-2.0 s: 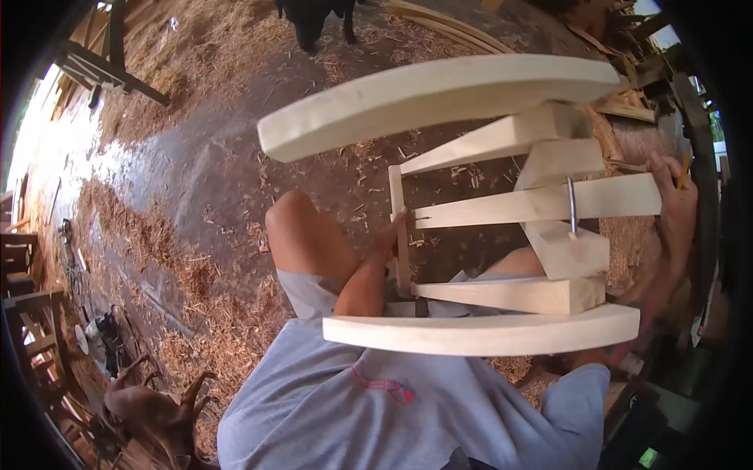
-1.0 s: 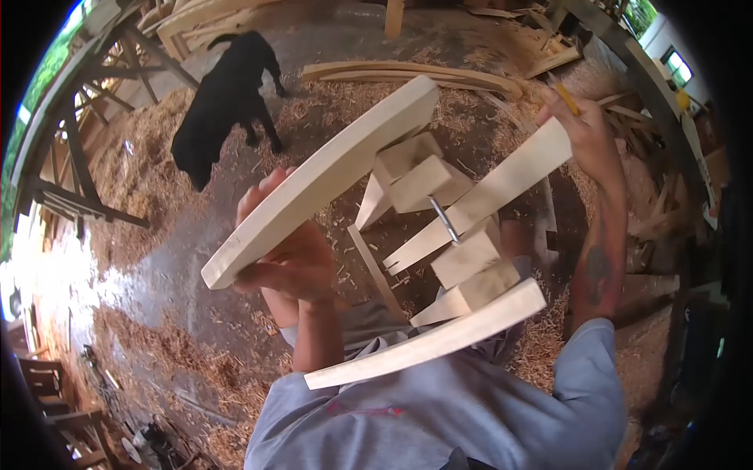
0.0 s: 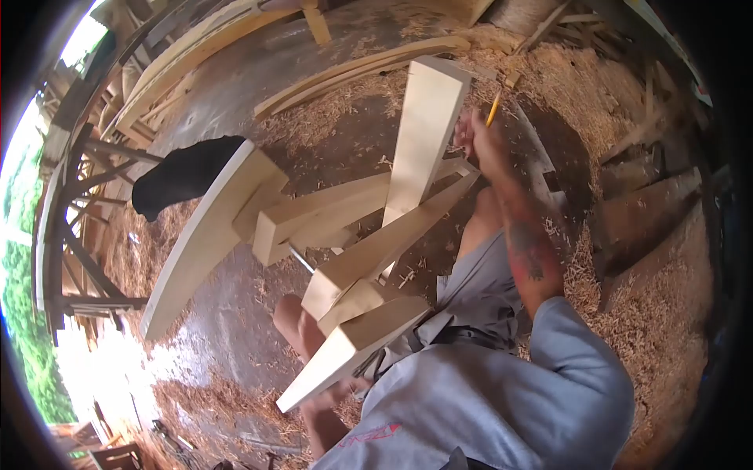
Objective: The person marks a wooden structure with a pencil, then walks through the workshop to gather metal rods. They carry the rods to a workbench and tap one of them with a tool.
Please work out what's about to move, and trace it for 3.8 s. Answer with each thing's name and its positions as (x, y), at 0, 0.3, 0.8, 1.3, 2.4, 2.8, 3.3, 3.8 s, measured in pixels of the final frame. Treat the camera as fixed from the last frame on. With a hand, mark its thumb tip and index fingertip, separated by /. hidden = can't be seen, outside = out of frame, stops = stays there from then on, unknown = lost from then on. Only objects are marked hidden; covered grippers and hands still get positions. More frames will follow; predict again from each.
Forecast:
pale wooden frame with curved rails: (347, 241) (345, 234) (358, 200) (421, 132) (420, 131) (411, 125) (402, 158) (403, 155)
yellow pencil: (493, 109) (475, 186) (492, 185) (512, 183) (480, 171) (474, 171) (480, 192) (476, 183)
left hand: (318, 361)/(298, 318) (399, 359)/(364, 330) (441, 273)/(435, 260) (471, 207)/(457, 192) (384, 147)/(381, 144) (382, 142)/(380, 141) (370, 171)/(367, 171) (376, 179)/(368, 174)
right hand: (474, 106)/(460, 116) (468, 180)/(460, 191) (457, 143)/(453, 154) (498, 170)/(490, 165) (467, 178)/(471, 162) (464, 167)/(467, 155) (464, 178)/(469, 168) (456, 176)/(465, 154)

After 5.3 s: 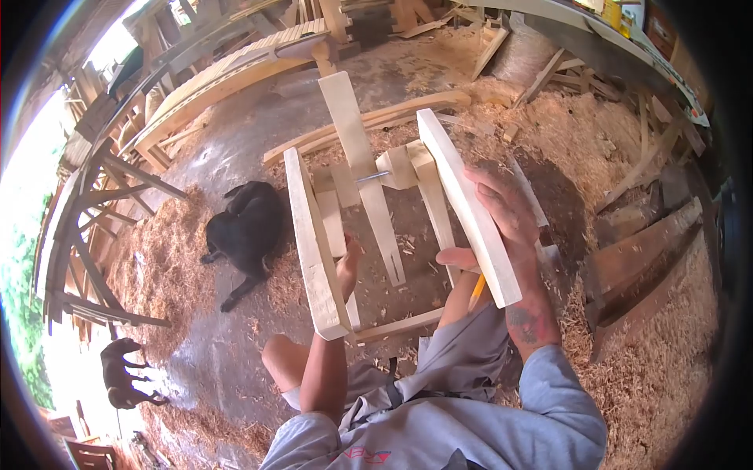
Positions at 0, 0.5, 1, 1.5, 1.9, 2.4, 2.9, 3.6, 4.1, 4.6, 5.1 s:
yellow pencil: (478, 290) (471, 257) (476, 263) (478, 261) (461, 239) (446, 222) (447, 241) (450, 241) (450, 245) (452, 244) (437, 241)
left hand: (354, 241)/(348, 236) (286, 150)/(316, 153) (291, 152)/(310, 151) (296, 154)/(306, 140) (320, 190)/(301, 156) (274, 211)/(302, 178) (395, 252)/(375, 248) (412, 278)/(404, 275) (408, 287)/(405, 282) (408, 283)/(404, 278) (404, 285)/(400, 277)
right hand: (436, 254)/(479, 186) (423, 220)/(460, 160) (428, 218)/(465, 161) (428, 225)/(461, 138) (447, 222)/(481, 158) (413, 226)/(427, 182) (430, 229)/(434, 225) (427, 231)/(431, 220) (427, 233)/(436, 225) (432, 228)/(438, 219) (415, 225)/(418, 224)

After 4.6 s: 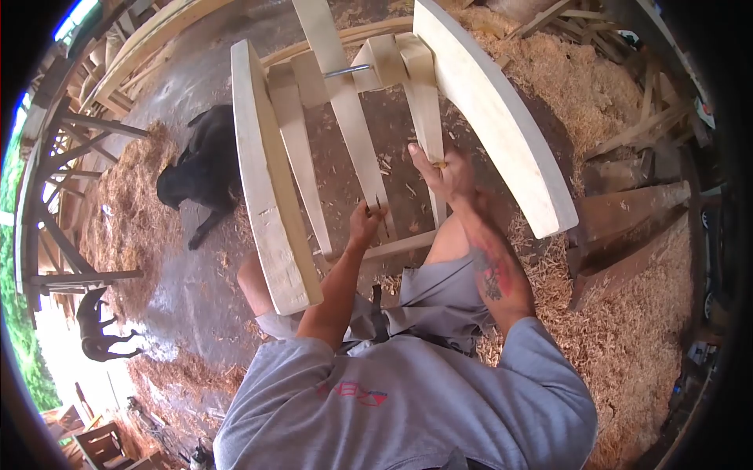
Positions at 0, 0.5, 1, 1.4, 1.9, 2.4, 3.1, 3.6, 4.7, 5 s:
pale wooden frame with curved rails: (355, 135) (344, 128) (348, 132) (347, 128) (342, 113) (343, 134) (356, 155) (355, 164) stops
yellow pencil: (439, 164) (423, 159) (427, 156) (429, 154) (419, 146) (432, 164) (439, 173) (440, 174) (442, 181) (444, 183)
left hand: (385, 207)/(380, 200) (380, 208)/(376, 199) (380, 208)/(375, 201) (380, 204)/(374, 199) (361, 104)/(339, 103) (362, 126)/(348, 122) (377, 183)/(367, 175) (372, 231)/(377, 211) (392, 251)/(385, 239) (384, 250)/(381, 241)
right hand: (416, 144)/(424, 135) (397, 139)/(400, 139) (400, 136)/(409, 133) (402, 133)/(409, 129) (402, 130)/(403, 121) (406, 142)/(411, 135) (412, 150)/(417, 134) (410, 153)/(416, 147) (414, 155)/(420, 153) (411, 164)/(419, 165)

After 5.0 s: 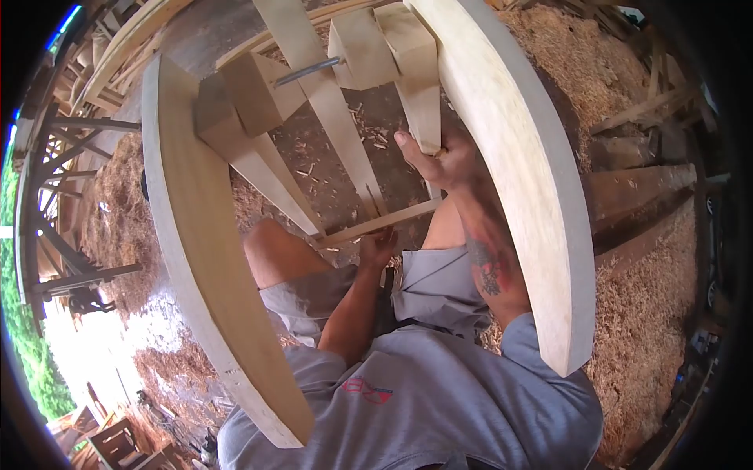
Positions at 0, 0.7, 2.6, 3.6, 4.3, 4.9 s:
pale wooden frame with curved rails: (339, 141) (342, 141) (328, 168) hidden hidden hidden
left hand: (382, 228)/(379, 218) (383, 232)/(374, 218) (232, 340)/(228, 335) (647, 367)/(646, 359) outside unknown
right hand: (400, 133)/(410, 133) (402, 132)/(410, 135) (539, 458)/(531, 459) unknown

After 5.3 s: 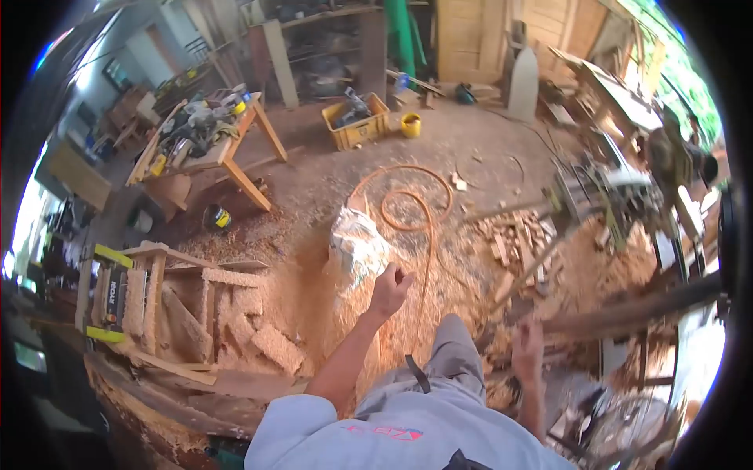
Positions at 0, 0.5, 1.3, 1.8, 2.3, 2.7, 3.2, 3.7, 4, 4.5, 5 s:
left hand: (409, 273)/(402, 277) (362, 274)/(361, 283) (286, 88)/(288, 91) (258, 72)/(260, 75) (253, 67)/(254, 70) (250, 41)/(251, 43) (242, 57)/(244, 59) (259, 24)/(261, 25) (266, 22)/(268, 24) (273, 35)/(274, 35) (271, 38)/(271, 39)
right hand: (517, 334)/(522, 327) (431, 113)/(433, 112) (388, 111)/(392, 113) (284, 51)/(284, 52) (275, 35)/(276, 36) (264, 22)/(267, 22) (273, 18)/(275, 18) (286, 22)/(287, 21) (287, 22)/(289, 21) (270, 17)/(270, 16) (269, 27)/(266, 22)

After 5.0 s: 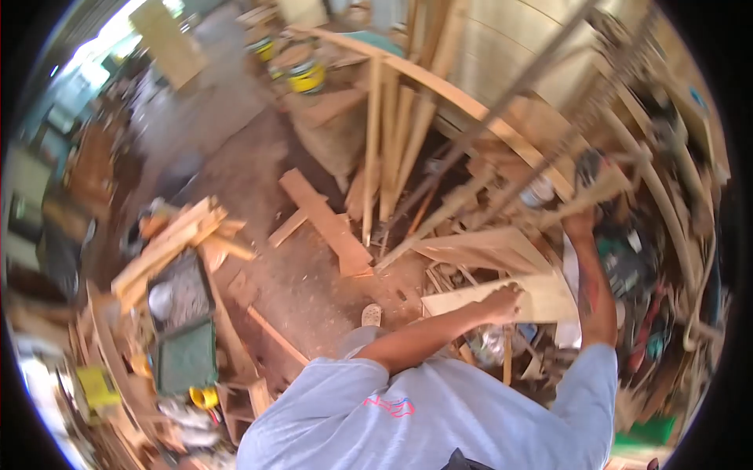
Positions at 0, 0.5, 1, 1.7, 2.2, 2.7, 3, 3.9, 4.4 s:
thin metal rod: hidden hidden hidden (541, 327) (372, 282) (253, 296) (240, 259) (250, 137) (270, 94)
left hand: (517, 308)/(520, 288) (524, 307)/(524, 282) (522, 314)/(525, 280) (514, 332)/(521, 316) (339, 310)/(344, 306) (244, 330)/(248, 329) (227, 302)/(231, 302) (226, 141)/(229, 141) (260, 88)/(263, 90)
right hand: (564, 203)/(573, 180) (590, 184)/(600, 164) (609, 175)/(618, 161) (589, 294)/(592, 280) (398, 234)/(401, 235) (249, 243)/(253, 240) (242, 206)/(251, 209) (276, 128)/(281, 129) (284, 97)/(285, 99)

